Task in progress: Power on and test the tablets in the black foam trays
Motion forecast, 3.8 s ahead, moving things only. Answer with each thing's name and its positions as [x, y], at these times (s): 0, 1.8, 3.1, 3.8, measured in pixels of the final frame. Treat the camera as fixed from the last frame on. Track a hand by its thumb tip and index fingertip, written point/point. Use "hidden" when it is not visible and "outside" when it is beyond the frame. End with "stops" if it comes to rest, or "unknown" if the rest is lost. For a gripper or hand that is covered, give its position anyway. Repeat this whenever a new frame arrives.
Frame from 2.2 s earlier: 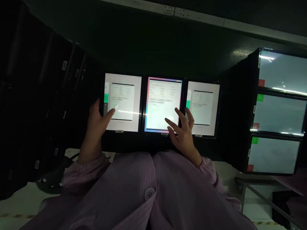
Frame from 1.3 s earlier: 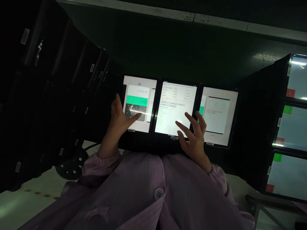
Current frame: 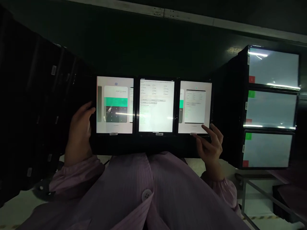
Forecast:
right hand: [196, 136]/[190, 134] [201, 129]/[194, 127] [193, 125]/[188, 119] [195, 120]/[190, 116]

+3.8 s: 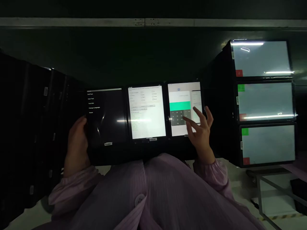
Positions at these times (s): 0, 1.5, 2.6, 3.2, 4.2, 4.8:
left hand: [87, 119]/[89, 115] [78, 119]/[80, 115] [74, 117]/[78, 114] [73, 117]/[76, 114] stops
right hand: [188, 121]/[183, 117] [156, 131]/[150, 127] [152, 129]/[148, 127] [142, 132]/[137, 128] [148, 127]/[143, 122] [154, 124]/[150, 121]

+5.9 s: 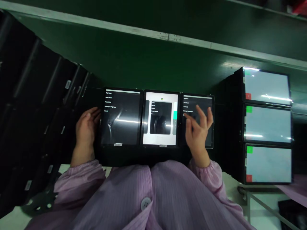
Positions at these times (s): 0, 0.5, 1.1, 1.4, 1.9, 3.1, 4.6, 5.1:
left hand: [91, 113]/[93, 110] [98, 102]/[99, 99] [103, 96]/[102, 86] [103, 97]/[102, 87] [105, 93]/[104, 86] [103, 103]/[101, 97] unknown
right hand: [185, 121]/[180, 115] [190, 109]/[185, 104] [165, 109]/[160, 104] [164, 108]/[159, 103] [162, 108]/[160, 101] [164, 116]/[160, 110] unknown

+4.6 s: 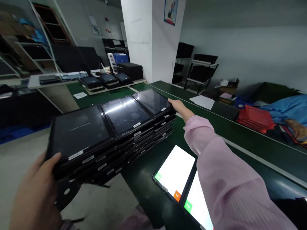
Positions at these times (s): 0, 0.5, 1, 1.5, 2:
row of three black tablets: [124, 114] [148, 136] [227, 205] [212, 202] [209, 201]
right hand: [165, 97]/[167, 100] [212, 121]/[216, 124] outside outside outside

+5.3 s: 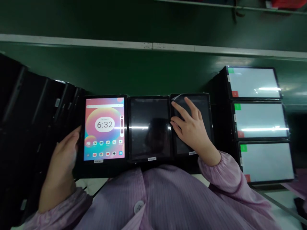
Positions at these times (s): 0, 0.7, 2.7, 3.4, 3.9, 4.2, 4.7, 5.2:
left hand: [83, 132]/[85, 123] [75, 131]/[80, 128] [68, 134]/[82, 132] unknown
right hand: [171, 120]/[170, 122] [171, 111]/[167, 107] [162, 111]/[164, 109] [201, 111]/[206, 106] [204, 108]/[206, 103] [207, 104]/[206, 102] [155, 145]/[148, 139] [182, 134]/[178, 128]

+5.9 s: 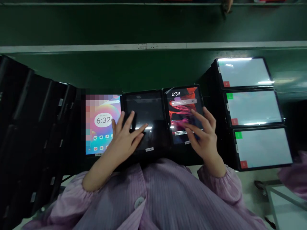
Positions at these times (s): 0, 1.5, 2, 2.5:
right hand: [185, 130]/[178, 125] [206, 126]/[206, 118] [214, 146]/[214, 138] [222, 147]/[216, 136]

